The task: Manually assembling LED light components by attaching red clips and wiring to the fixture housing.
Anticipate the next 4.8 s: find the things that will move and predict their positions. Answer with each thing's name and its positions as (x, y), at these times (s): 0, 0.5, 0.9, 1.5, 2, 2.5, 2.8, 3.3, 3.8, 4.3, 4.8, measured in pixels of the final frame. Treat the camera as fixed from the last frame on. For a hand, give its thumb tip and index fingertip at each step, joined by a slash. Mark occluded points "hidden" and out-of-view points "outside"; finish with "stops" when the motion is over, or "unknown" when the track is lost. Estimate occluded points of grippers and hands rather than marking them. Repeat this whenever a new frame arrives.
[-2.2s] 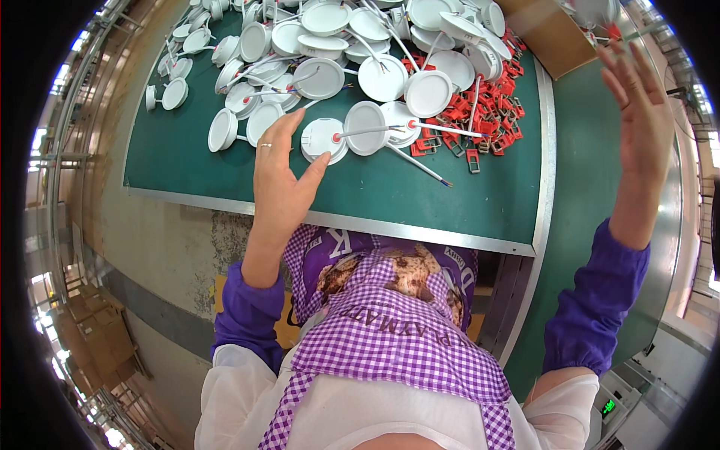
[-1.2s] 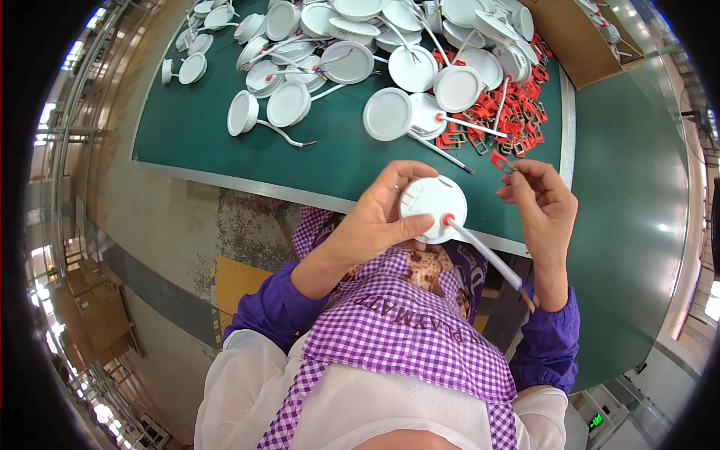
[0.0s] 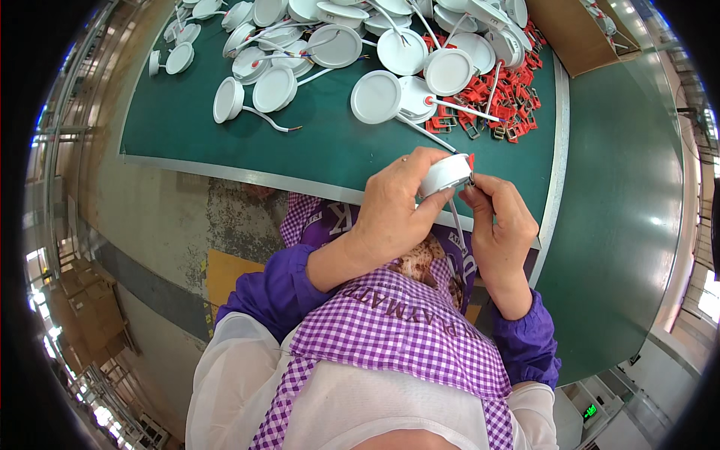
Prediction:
white round LED light with cable: (446, 175) (435, 186) (444, 214) (416, 196) (413, 171) (424, 171) (423, 174) (432, 204) (433, 203) hidden hidden
white round LED light with cable: (376, 97) (376, 97) (376, 97) (376, 97) (376, 97) (376, 97) (376, 97) (376, 97) (376, 97) (376, 97) (339, 110)
red spring clip: (470, 166) (468, 175) (474, 207) (406, 160) (377, 179) (391, 185) (392, 189) (397, 213) (399, 209) hidden hidden
red spring clip: hidden hidden hidden hidden (472, 157) (455, 168) (455, 166) (466, 198) (466, 195) hidden hidden
left hand: (450, 192)/(444, 162) (446, 205)/(441, 177) (453, 240)/(457, 210) (415, 198)/(415, 153) (410, 176)/(404, 156) (434, 187)/(426, 163) (430, 190)/(423, 169) (437, 226)/(438, 199) (440, 228)/(451, 197) (374, 131)/(382, 82) (343, 130)/(336, 100)
right hand: (474, 187)/(477, 178) (465, 196)/(473, 173) (456, 236)/(470, 188) (478, 159)/(478, 136) (484, 170)/(482, 162) (461, 189)/(460, 177) (459, 188)/(460, 180) (454, 222)/(468, 176) (452, 220)/(459, 185) (638, 50)/(631, 36) (467, 135)/(459, 123)

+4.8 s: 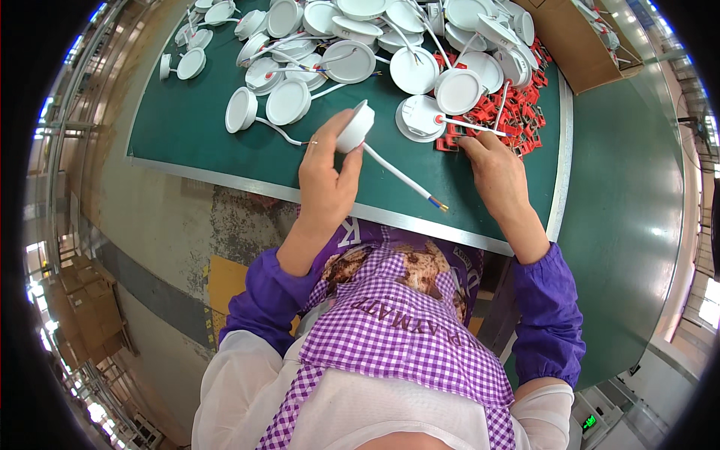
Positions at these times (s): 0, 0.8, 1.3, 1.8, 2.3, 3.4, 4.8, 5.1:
white round LED light with cable: (354, 127) (416, 180) (427, 190) (423, 202) (438, 223) (418, 192) (438, 190) (442, 192)
red spring clip: hidden (444, 171) (452, 179) (452, 190) (468, 212) (415, 226) hidden hidden
red spring clip: hidden (450, 146) (450, 146) (450, 146) (450, 146) (465, 151) (463, 183) (466, 184)
left hand: (356, 146)/(351, 116) (426, 194)/(420, 174) (424, 206)/(427, 181) (425, 220)/(429, 198) (443, 244)/(452, 212) (414, 190)/(417, 169) (452, 205)/(446, 176) (449, 205)/(450, 177)
right hand: (475, 154)/(467, 141) (450, 191)/(454, 180) (458, 201)/(459, 188) (455, 209)/(457, 201) (455, 241)/(466, 189) (474, 167)/(473, 159) (477, 202)/(477, 187) (472, 204)/(473, 193)

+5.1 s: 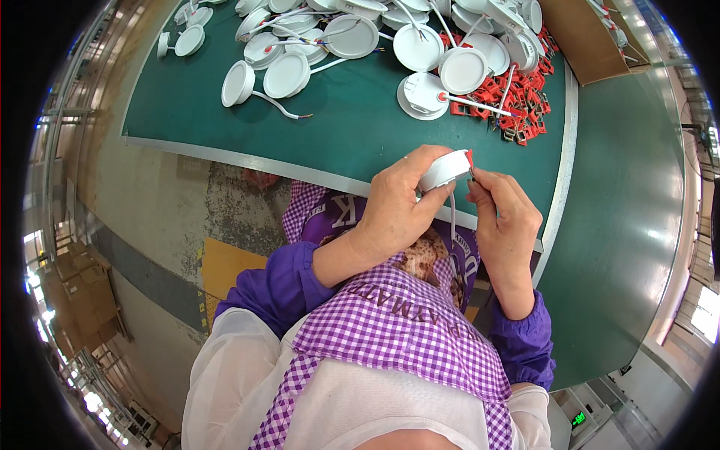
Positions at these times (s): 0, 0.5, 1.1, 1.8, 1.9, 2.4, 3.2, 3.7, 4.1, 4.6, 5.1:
white round LED light with cable: (444, 170) (449, 169) (441, 174) (452, 182) (479, 170) hidden hidden hidden hidden hidden hidden
white round LED light with cable: (423, 94) (423, 94) (423, 94) (423, 94) (423, 94) (416, 117) (406, 155) (418, 173) (416, 172) (423, 171) (428, 168)
red spring clip: (470, 162) (474, 162) (473, 159) (484, 167) (510, 151) hidden hidden hidden hidden hidden hidden
red spring clip: hidden hidden hidden hidden hidden hidden (489, 140) (486, 148) (483, 155) (477, 145) (461, 164)
left hand: (451, 185)/(452, 156) (452, 183)/(455, 155) (455, 190)/(454, 161) (461, 195)/(463, 155) (451, 160)/(449, 116) (418, 139)/(419, 93) (418, 193)/(410, 122) (415, 185)/(422, 135) (413, 170)/(418, 150) (430, 172)/(426, 149) (443, 173)/(433, 151)
right hand: (474, 186)/(476, 173) (476, 184)/(478, 173) (472, 178)/(486, 159) (475, 193)/(481, 159) (510, 166)/(511, 140) (540, 120)/(541, 115) (514, 157)/(515, 147) (487, 158)/(486, 149) (484, 171)/(489, 161) (481, 167)/(486, 158) (471, 183)/(471, 172)

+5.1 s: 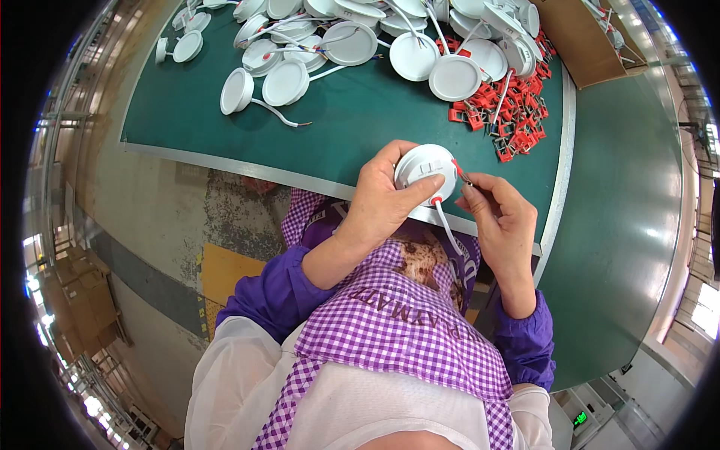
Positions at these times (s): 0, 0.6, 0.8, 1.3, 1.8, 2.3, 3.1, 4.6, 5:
white round LED light with cable: (426, 174) (432, 172) (433, 172) (433, 179) (432, 207) (384, 184) (420, 172) (432, 173) (437, 196)
red spring clip: (459, 170) (458, 167) (457, 166) (466, 170) (460, 191) (379, 149) (384, 173) (401, 186) (410, 199)
red spring clip: hidden hidden hidden hidden hidden hidden (467, 167) (463, 165) (469, 188)
left hand: (441, 180)/(431, 158) (444, 185)/(435, 160) (444, 186)/(436, 159) (444, 186)/(436, 160) (441, 216)/(440, 189) (382, 172)/(381, 143) (419, 167)/(409, 159) (441, 193)/(434, 168) (444, 212)/(443, 184)
right hand: (469, 189)/(468, 178) (461, 189)/(462, 179) (460, 185)/(460, 178) (463, 186)/(478, 158) (451, 213)/(459, 186) (495, 158)/(497, 151) (472, 179)/(471, 178) (464, 186)/(470, 178) (456, 209)/(470, 171)

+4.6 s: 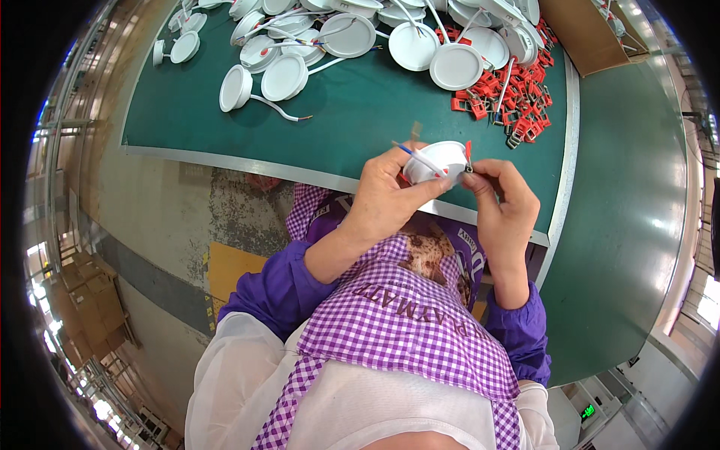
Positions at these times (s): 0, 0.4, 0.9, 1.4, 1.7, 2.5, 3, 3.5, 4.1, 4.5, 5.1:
white round LED light with cable: (436, 164) (441, 187) (458, 198) hidden hidden hidden hidden hidden hidden hidden hidden
white round LED light with cable: (456, 66) (456, 66) (456, 66) (451, 67) (450, 80) (444, 159) (449, 161) (453, 159) (456, 174) (456, 200) (445, 217)
red spring clip: (405, 178) (414, 191) (425, 208) hidden hidden hidden hidden hidden hidden hidden hidden
red spring clip: (468, 155) (474, 178) (488, 190) hidden hidden hidden hidden hidden hidden hidden hidden
red spring clip: hidden hidden hidden (516, 136) (514, 139) (480, 139) (465, 144) (469, 147) (475, 162) (478, 190) (440, 192)
left hand: (446, 184)/(438, 158) (449, 204)/(448, 175) (464, 218)/(479, 173) (469, 68)/(436, 42) (454, 82)/(443, 71) (445, 175)/(435, 136) (457, 174)/(449, 140) (455, 171)/(454, 140) (458, 193)/(462, 159) (454, 216)/(463, 181) (450, 216)/(463, 180)
right hand: (470, 176)/(475, 169) (461, 200)/(475, 161) (477, 205)/(482, 176) (594, 86)/(589, 77) (517, 150)/(518, 137) (490, 153)/(494, 143) (479, 172)/(480, 154) (478, 174)/(477, 158) (473, 184)/(488, 150) (467, 211)/(481, 165) (472, 189)/(474, 161)

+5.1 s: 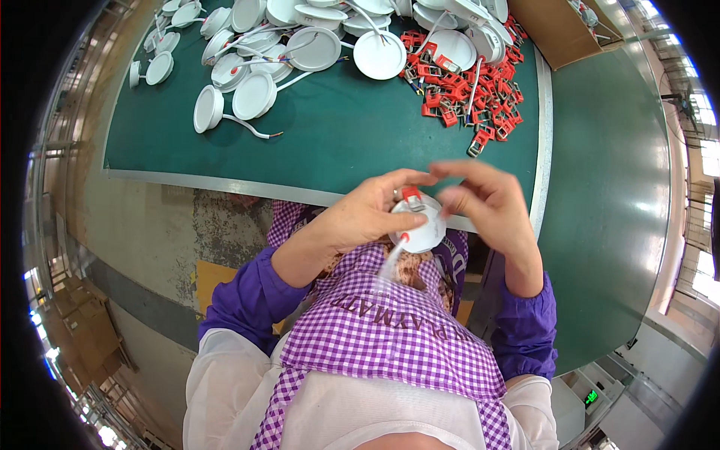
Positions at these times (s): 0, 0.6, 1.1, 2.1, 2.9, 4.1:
white round LED light with cable: (419, 223) (402, 163) (405, 164) (407, 165) (426, 193) hidden
white round LED light with cable: (379, 54) (379, 54) (379, 54) (379, 54) (379, 54) (431, 51)
red spring clip: (412, 198) (364, 165) (367, 170) (374, 181) (386, 200) hidden
red spring clip: hidden hidden (500, 141) (435, 156) (466, 186) hidden
red spring clip: (478, 143) (479, 142) (475, 148) (475, 148) (475, 148) (470, 164)
left hand: (423, 221)/(435, 184) (399, 169)/(386, 150) (408, 170)/(402, 156) (418, 177)/(413, 152) (431, 214)/(429, 185) (415, 95)/(445, 18)
right hand: (444, 192)/(444, 164) (478, 155)/(483, 149) (495, 151)/(498, 150) (442, 176)/(441, 166) (447, 207)/(456, 162) (467, 165)/(477, 162)

